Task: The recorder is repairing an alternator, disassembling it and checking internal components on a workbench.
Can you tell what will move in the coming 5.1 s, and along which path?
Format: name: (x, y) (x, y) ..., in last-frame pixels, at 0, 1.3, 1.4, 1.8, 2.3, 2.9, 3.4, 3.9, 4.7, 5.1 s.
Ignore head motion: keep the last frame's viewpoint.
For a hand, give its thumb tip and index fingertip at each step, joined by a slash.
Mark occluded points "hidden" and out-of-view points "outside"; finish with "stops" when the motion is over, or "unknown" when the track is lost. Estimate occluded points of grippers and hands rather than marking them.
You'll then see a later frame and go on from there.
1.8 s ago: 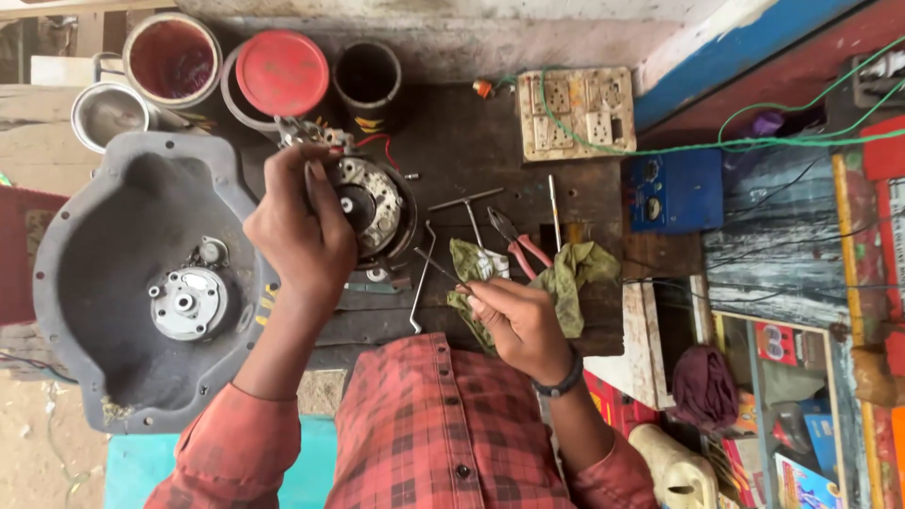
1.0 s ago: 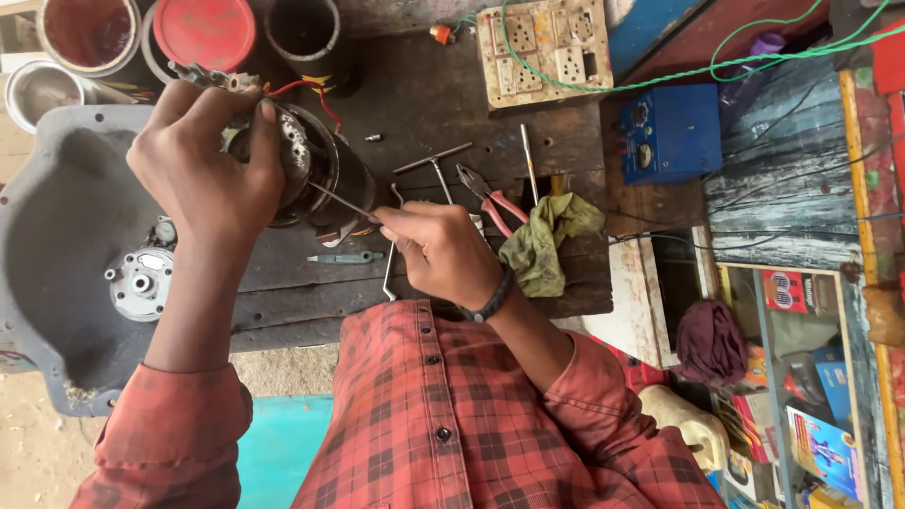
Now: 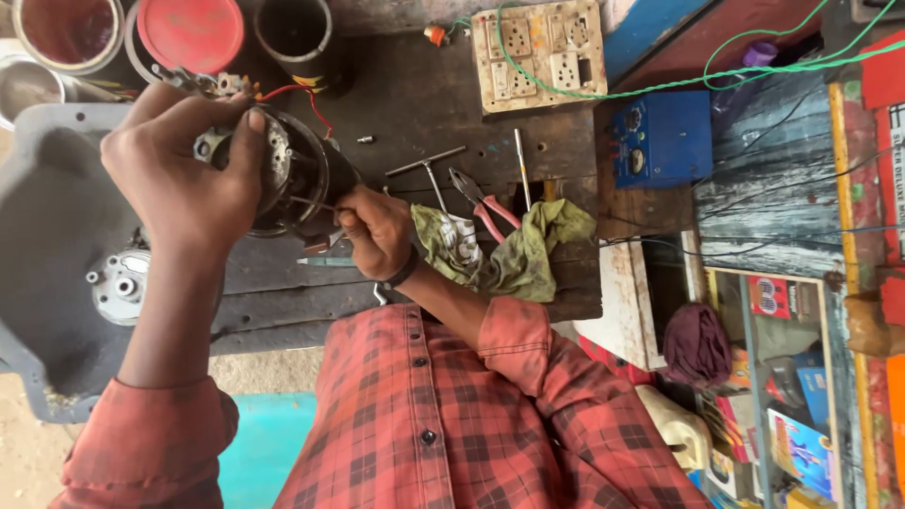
alternator motor body with red wire: (277, 170) (287, 164) (287, 168) (297, 172) (300, 175) (288, 162) (286, 170) (282, 167) (251, 178) (251, 178)
thin metal rod: (317, 205) (334, 177) (337, 180) (338, 166) (335, 159) (342, 189) (333, 197) (321, 206) (294, 207) (299, 207)
left hand: (249, 122)/(239, 107) (257, 115)/(250, 101) (251, 122)/(247, 101) (252, 129)/(249, 109) (246, 139)/(251, 118) (244, 124)/(245, 100) (242, 118)/(235, 111) (212, 113)/(219, 103) (216, 238)/(203, 230) (280, 241)/(278, 222)
right hand: (341, 210)/(341, 213) (359, 164)/(368, 171) (356, 180)/(368, 176) (358, 111)/(394, 131) (328, 83)/(361, 114) (366, 153)/(379, 185) (352, 154)/(366, 194) (345, 196)/(365, 235) (310, 211)/(338, 233) (308, 209)/(331, 235)

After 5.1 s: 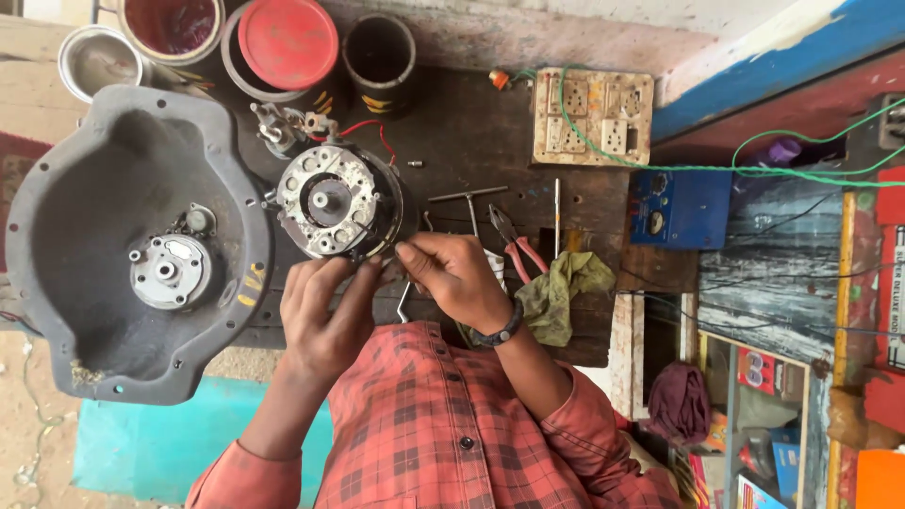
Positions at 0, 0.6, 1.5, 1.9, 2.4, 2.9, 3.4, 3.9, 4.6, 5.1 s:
alternator motor body with red wire: (337, 202) (337, 202) (337, 202) (337, 202) (337, 202) (337, 202) (337, 202) (337, 202) (337, 202) (336, 224)
thin metal rod: (387, 243) (386, 251) (387, 251) (390, 247) (389, 246) (390, 249) (399, 262) (412, 279) hidden hidden
left hand: (367, 273)/(377, 259) (378, 260)/(361, 260) (379, 259)/(371, 272) (371, 257)/(371, 260) (347, 238)/(349, 239) (360, 233)/(356, 229) (367, 238)/(369, 232) (364, 244)/(371, 234) (246, 196)/(233, 140) (252, 161)/(310, 140)
right hand: (400, 249)/(408, 271) (400, 254)/(408, 278) (397, 252)/(400, 265) (398, 249)/(402, 261) (397, 250)/(406, 265) (397, 259)/(407, 262) (413, 261)/(415, 272) (428, 292)/(424, 297) (485, 295)/(482, 256) (354, 246)/(387, 174)

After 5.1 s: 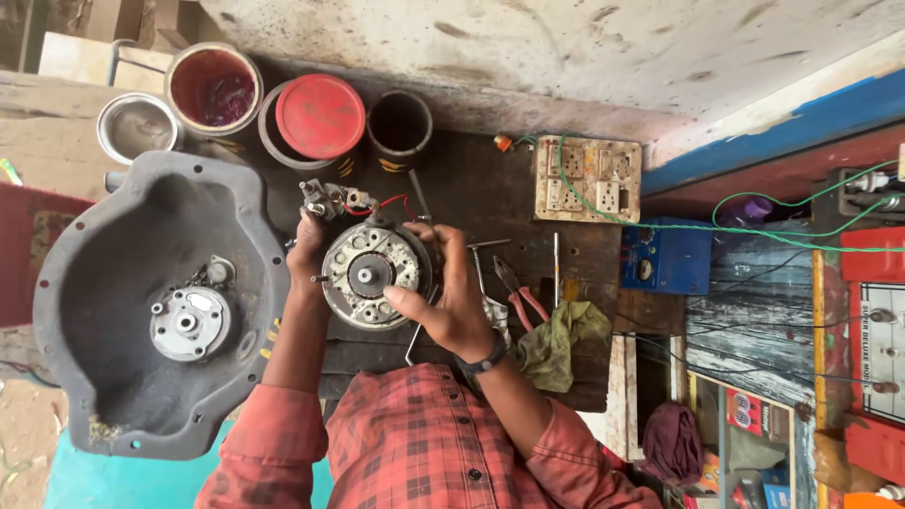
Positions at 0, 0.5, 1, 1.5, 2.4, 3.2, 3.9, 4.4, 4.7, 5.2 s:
alternator motor body with red wire: (375, 271) (393, 267) (391, 262) (385, 277) (377, 273) (393, 268) (399, 270) (408, 278) (414, 274) (426, 268)
left hand: (301, 211)/(349, 195) (324, 260)/(329, 230) (343, 266)/(311, 242) (340, 289)/(314, 260) (432, 319)/(357, 227) (424, 304)/(367, 223) (410, 273)/(396, 275) (420, 272)/(382, 292) (415, 274)/(380, 299) (408, 283)/(379, 293)
right hand: (392, 292)/(421, 231) (429, 267)/(404, 212) (438, 252)/(387, 218) (424, 266)/(374, 231) (429, 249)/(391, 214) (434, 236)/(397, 220) (434, 235)/(399, 218) (434, 240)/(400, 224) (435, 240)/(403, 224) (426, 291)/(419, 233)

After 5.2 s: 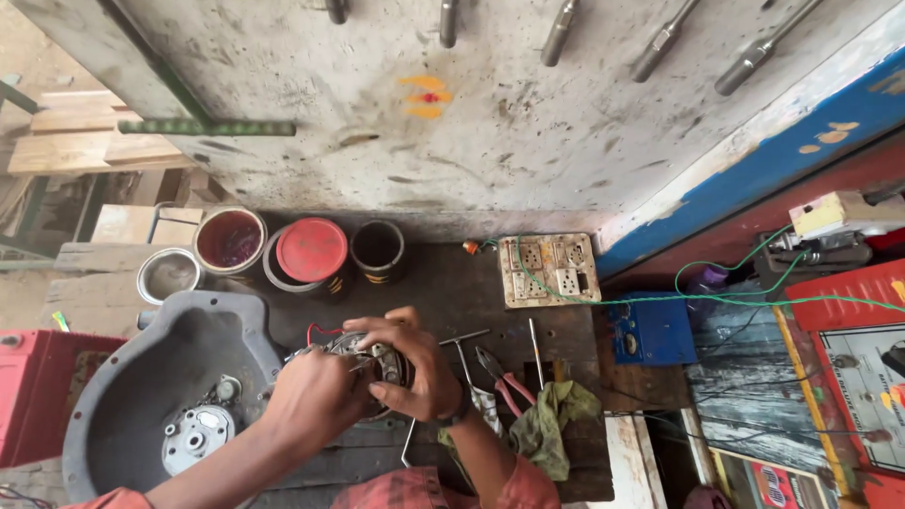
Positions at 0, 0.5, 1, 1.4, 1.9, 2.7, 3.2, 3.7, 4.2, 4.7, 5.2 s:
alternator motor body with red wire: (368, 370) (362, 365) (349, 373) (350, 381) (329, 395) (325, 395) (348, 386) (359, 377) (337, 386) (314, 373) (314, 373)
thin metal rod: hidden hidden hidden hidden (377, 325) (449, 345) (476, 352) (469, 329) (461, 304) (440, 298) (440, 298)
left hand: (370, 381)/(346, 394) (370, 383)/(347, 393) (340, 428)/(331, 431) (384, 419)/(323, 395) (362, 416)/(318, 407) (273, 404)/(291, 358) (276, 407)/(301, 357) (294, 409)/(299, 372) (276, 412)/(307, 360) (272, 429)/(259, 378) (216, 442)/(157, 409)
right hand: (377, 389)/(369, 339) (376, 394)/(355, 333) (380, 387)/(364, 327) (380, 384)/(358, 326) (375, 386)/(351, 328) (366, 388)/(348, 331) (476, 382)/(478, 364) (490, 355)/(494, 340) (466, 340)/(469, 311) (339, 445)/(394, 360) (338, 434)/(395, 390)

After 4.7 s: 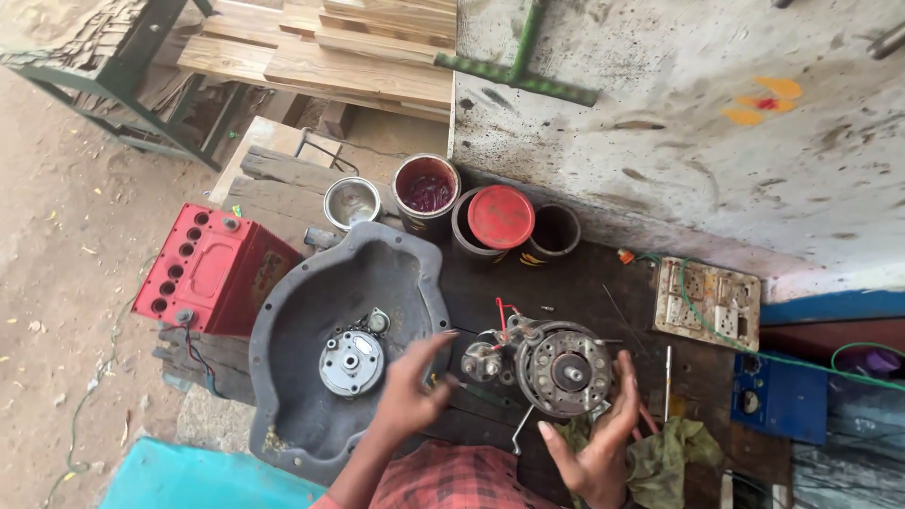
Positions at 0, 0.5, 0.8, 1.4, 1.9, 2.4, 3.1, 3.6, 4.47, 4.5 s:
round silver end cover: (351, 362) (351, 357) (318, 316) (391, 236) (424, 236) stops
small dark washer: hidden hidden hidden hidden hidden hidden hidden (343, 356) (376, 390) (377, 391)
left hand: (455, 386)/(447, 334) (378, 377)/(332, 330) (269, 303)/(314, 289) (351, 218)/(374, 213) (395, 215)/(391, 226) (355, 257)/(355, 253) (353, 362)/(348, 337) (340, 368)/(350, 350) (335, 351)/(389, 340) (339, 352)/(389, 342)
right hand: (547, 428)/(627, 367) (541, 416)/(629, 397) (538, 411)/(628, 393) (541, 413)/(639, 391) (540, 410)/(632, 376) (531, 426)/(607, 384) (548, 433)/(561, 413) (437, 420)/(436, 392) (372, 405)/(370, 375) (373, 405)/(371, 375)

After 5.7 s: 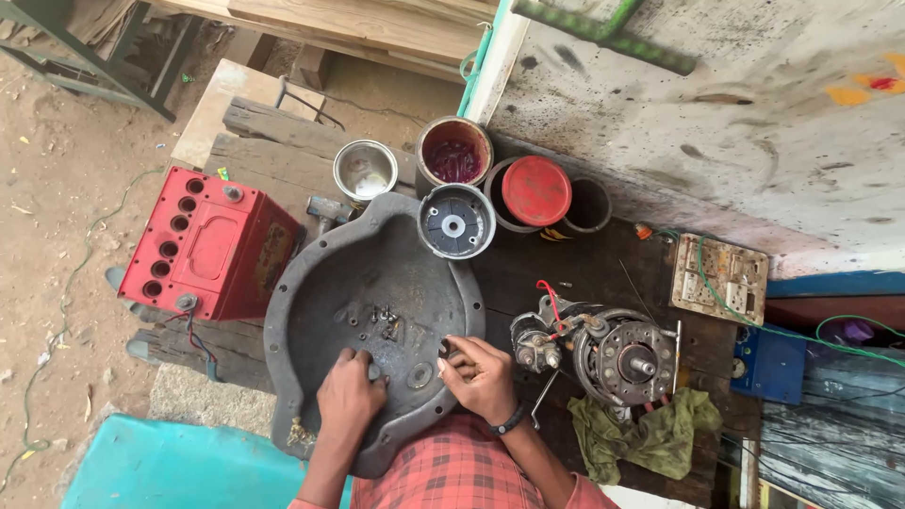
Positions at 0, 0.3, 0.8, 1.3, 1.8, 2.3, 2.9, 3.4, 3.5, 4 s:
alternator motor body with red wire: (624, 358) (624, 358) (624, 358) (624, 358) (624, 358) (624, 358) (624, 363) (599, 351) (593, 346) (577, 346)
small flanged metal cap: (373, 370) (378, 368) (380, 363) (382, 357) stops
small dark washer: (445, 349) hidden hidden hidden (642, 374) hidden hidden hidden hidden hidden
left hand: (385, 380)/(369, 360) (380, 366)/(365, 351) (386, 355)/(379, 322) (421, 350)/(418, 332) (416, 368)/(412, 356) (409, 391)/(404, 378) (540, 388)/(535, 297) (543, 350)/(555, 312) (544, 345)/(553, 307) (527, 332)/(527, 296)
right hand: (444, 360)/(447, 337) (451, 354)/(458, 321) (453, 355)/(449, 340) (575, 473)/(575, 461) (625, 389)/(648, 364) (694, 393)/(701, 395) (686, 415)/(679, 343) (667, 344)/(617, 299) (665, 346)/(615, 305) (644, 339)/(599, 314)

